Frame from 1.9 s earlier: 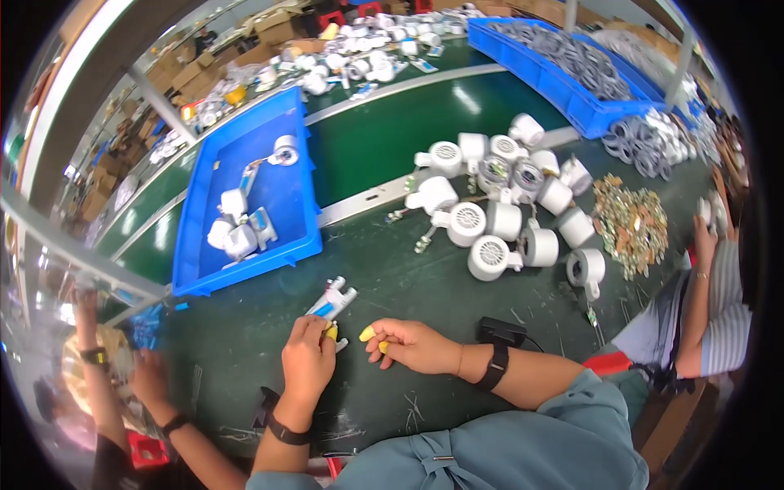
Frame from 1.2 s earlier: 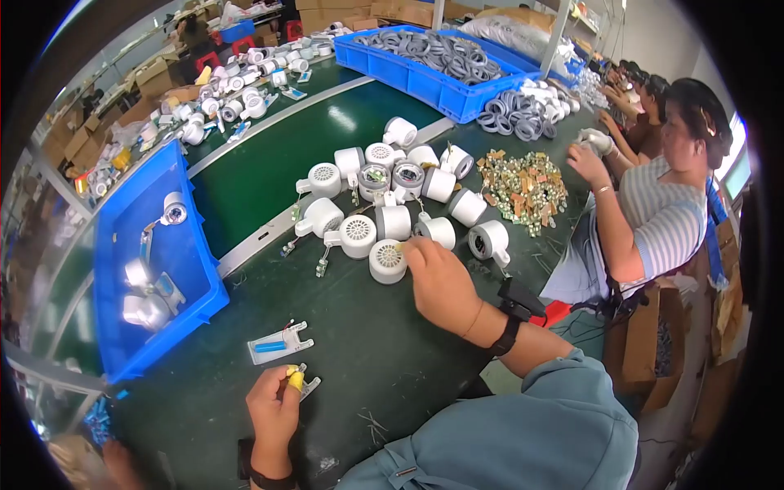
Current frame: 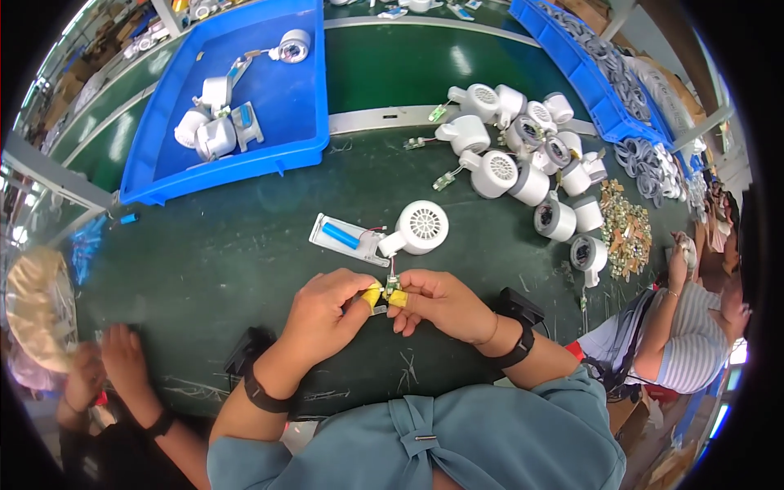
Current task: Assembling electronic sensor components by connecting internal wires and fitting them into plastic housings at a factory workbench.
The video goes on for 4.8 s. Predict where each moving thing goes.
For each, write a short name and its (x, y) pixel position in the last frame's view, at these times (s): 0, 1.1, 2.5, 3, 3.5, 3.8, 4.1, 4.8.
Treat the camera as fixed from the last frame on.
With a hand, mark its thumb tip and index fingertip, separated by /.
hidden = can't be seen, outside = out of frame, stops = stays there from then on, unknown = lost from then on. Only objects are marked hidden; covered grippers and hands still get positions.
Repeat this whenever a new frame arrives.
white round fan head: (420, 228) (413, 238) (403, 238) (392, 241) (391, 250) (355, 244) (338, 273) (111, 251)
white handle shell with blue battery: (368, 309) hidden hidden hidden (349, 330) (345, 331) (343, 325) (138, 301)
left hand: (360, 299)/(370, 284) (367, 315)/(366, 305) (362, 307)/(362, 290) (356, 310)/(359, 291) (361, 316)/(368, 297) (358, 320)/(361, 304) (337, 325)/(341, 307) (204, 261)/(198, 250)
right hand: (401, 298)/(387, 299) (395, 311)/(388, 306) (406, 268)/(428, 205) (401, 268)/(424, 210) (415, 273)/(454, 203) (405, 276)/(443, 217) (389, 294)/(402, 245) (395, 286)/(399, 273)

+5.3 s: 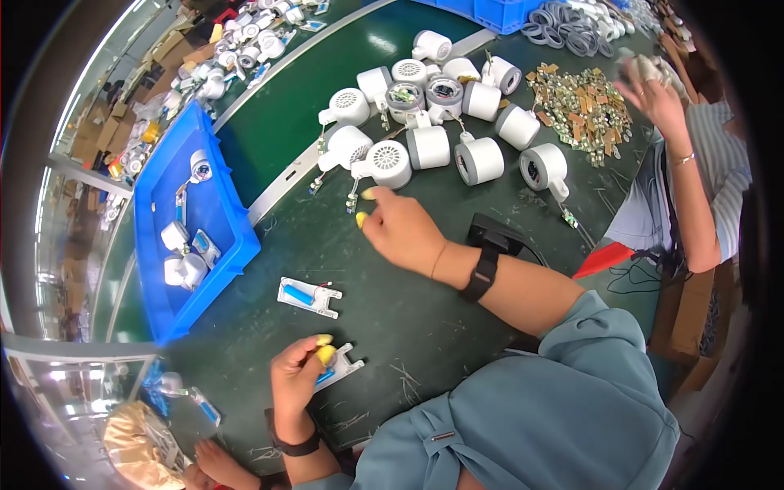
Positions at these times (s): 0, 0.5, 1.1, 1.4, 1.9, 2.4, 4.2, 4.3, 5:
white round fan head: (388, 163) (370, 180) (366, 256) (370, 257) (372, 260) (367, 257) (364, 277) (362, 277) (381, 314)
white handle shell with blue battery: (333, 370) (335, 371) (344, 360) (339, 356) (337, 352) (341, 353) (361, 364) (360, 365) (355, 348)
small green circuit board: (352, 202) (366, 235) (375, 317) (376, 320) (376, 324) (369, 318) (386, 336) (386, 336) (410, 366)
left hand: (320, 353)/(322, 339) (335, 364)/(333, 354) (358, 339)/(366, 323) (360, 339)/(362, 327) (368, 348)/(363, 335) (370, 347)/(360, 328) (373, 349)/(376, 339) (375, 353)/(379, 342) (394, 387)/(402, 370)
right hand: (363, 218)/(359, 188) (370, 232)/(372, 242) (382, 323)/(380, 333) (386, 328)/(385, 337) (389, 331)/(381, 332) (381, 325)/(373, 323) (382, 338)/(391, 340) (386, 342)/(396, 349) (416, 373)/(424, 386)

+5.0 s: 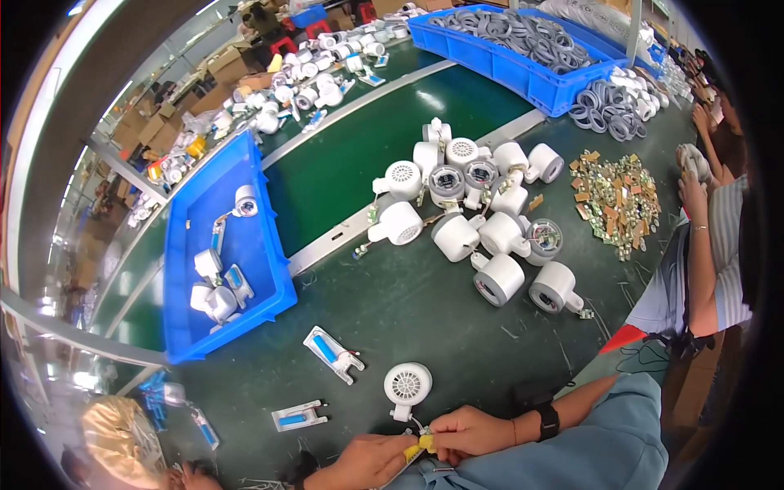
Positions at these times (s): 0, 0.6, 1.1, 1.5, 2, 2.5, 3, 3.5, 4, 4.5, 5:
white round fan head: (408, 386) (407, 362) (411, 369) (410, 364) (416, 363) (420, 364) (411, 365) (411, 368) (423, 384) (422, 395) (367, 381)
white handle shell with blue battery: (387, 418) (389, 405) (389, 411) (399, 416) (343, 444) (202, 463) (227, 463) (227, 463) (227, 463) hidden hidden
small green circuit board: (425, 435) (446, 408) (455, 408) (452, 406) (456, 405) (462, 403) (451, 410) (450, 416) (461, 426) (466, 431) (491, 431)
left hand: (407, 452)/(417, 437) (360, 420)/(367, 403) (375, 427)/(368, 401) (392, 430)/(387, 406) (358, 445)/(352, 431) (210, 455)/(199, 451) (382, 439)/(379, 427) (424, 422)/(425, 405) (436, 429)/(452, 415) (442, 435)/(452, 426) (410, 432)/(415, 421)
right hand: (430, 442)/(434, 453) (451, 415)/(445, 426) (458, 415)/(455, 427) (456, 413)/(452, 423) (461, 407)/(457, 417) (465, 406)/(460, 416) (458, 411)/(452, 424) (457, 416)/(455, 429) (469, 426)/(471, 442) (473, 430)/(476, 446) (495, 434)/(489, 448)

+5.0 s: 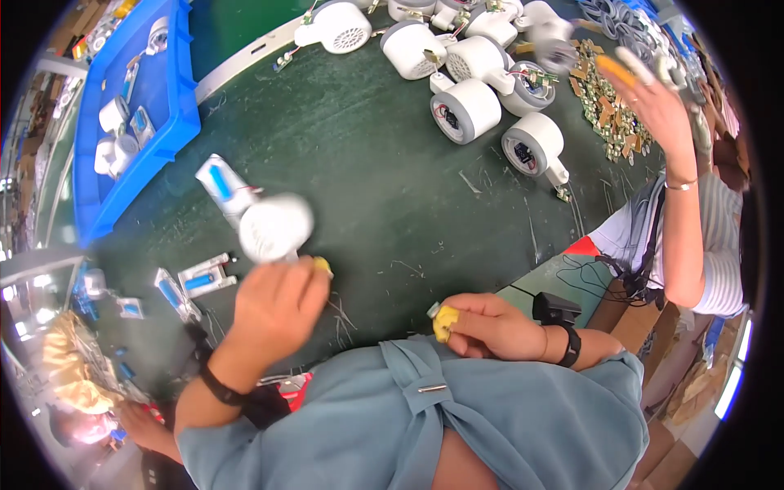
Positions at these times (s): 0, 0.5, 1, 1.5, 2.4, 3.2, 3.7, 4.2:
white round fan head: (276, 228) (351, 230) (349, 243) (349, 243) (349, 243) (615, 125) (611, 130) (604, 135)
white round fan head: hidden outside outside outside outside outside outside (229, 30)
small green circuit board: (436, 314) (402, 296) (292, 314) hidden hidden hidden hidden hidden
left hand: (334, 303)/(339, 287) (366, 295)/(385, 264) (267, 337)/(249, 319) unknown
right hand: (441, 319)/(433, 335) (420, 292)/(406, 312) (423, 271)/(405, 291) (420, 251)/(404, 249) (415, 252)/(408, 212) (602, 127)/(616, 120) outside (243, 37)/(215, 31)

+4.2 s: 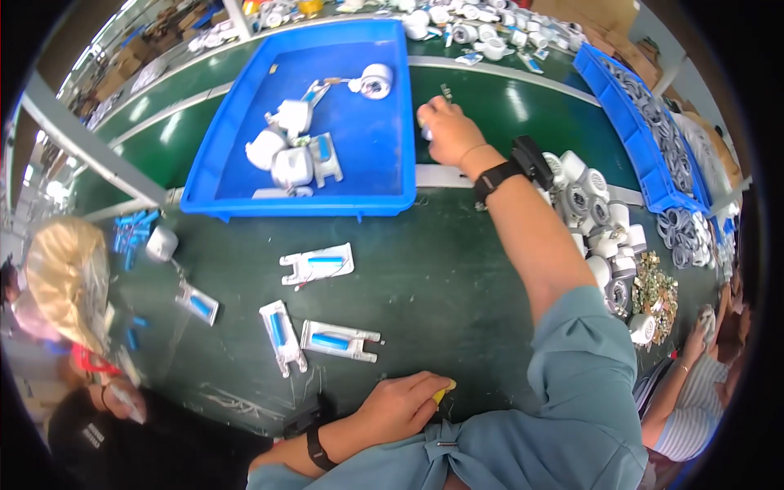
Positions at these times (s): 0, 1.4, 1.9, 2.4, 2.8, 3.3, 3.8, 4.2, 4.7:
white round fan head: (431, 127) (510, 340) (510, 341) (507, 342) (507, 344) (514, 346) (521, 343) (528, 344) (546, 351)
white handle shell with blue battery: (338, 342) (358, 351) (382, 359) (418, 382) (421, 377) (435, 380) (448, 383) hidden hidden
left hand: (430, 400)/(448, 384) (362, 354)/(370, 343) (393, 383)/(411, 371) (433, 390)/(446, 381) (436, 392)/(447, 387) (437, 386)/(444, 382) (445, 398)/(456, 381) (441, 391)/(456, 373) (444, 384)/(449, 373)
right hand: (440, 143)/(421, 119) (460, 388)/(449, 389) (460, 389)/(446, 387) (465, 392)/(451, 389) (462, 395)/(451, 393) (463, 393)/(455, 387) (464, 387)/(462, 386) (465, 396)/(466, 389) (489, 366)/(530, 321)

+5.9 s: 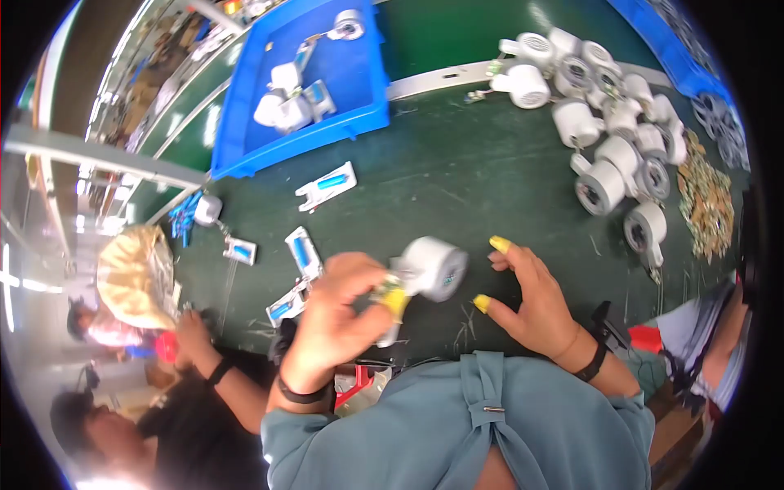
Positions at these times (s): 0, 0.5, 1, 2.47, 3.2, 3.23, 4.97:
white round fan head: (431, 268) (198, 266) stops
white round fan head: (646, 228) (646, 228) (646, 228) (504, 228) (510, 225) (510, 226) (504, 229)
white handle shell with blue battery: (390, 316) (221, 275) (224, 269) stops
white handle shell with blue battery: (304, 255) (304, 255) (322, 275) (436, 301) hidden hidden (410, 275)
left hand: (377, 304)/(382, 286) (209, 271)/(200, 266) (328, 260)/(336, 249) (431, 298)/(447, 286) (451, 297)/(462, 282) stops
right hand: (487, 300)/(497, 241) (502, 293)/(493, 256) (555, 300)/(556, 274) (484, 300)/(471, 307) (479, 297)/(466, 300) (478, 296)/(466, 300) (510, 260)/(521, 202)

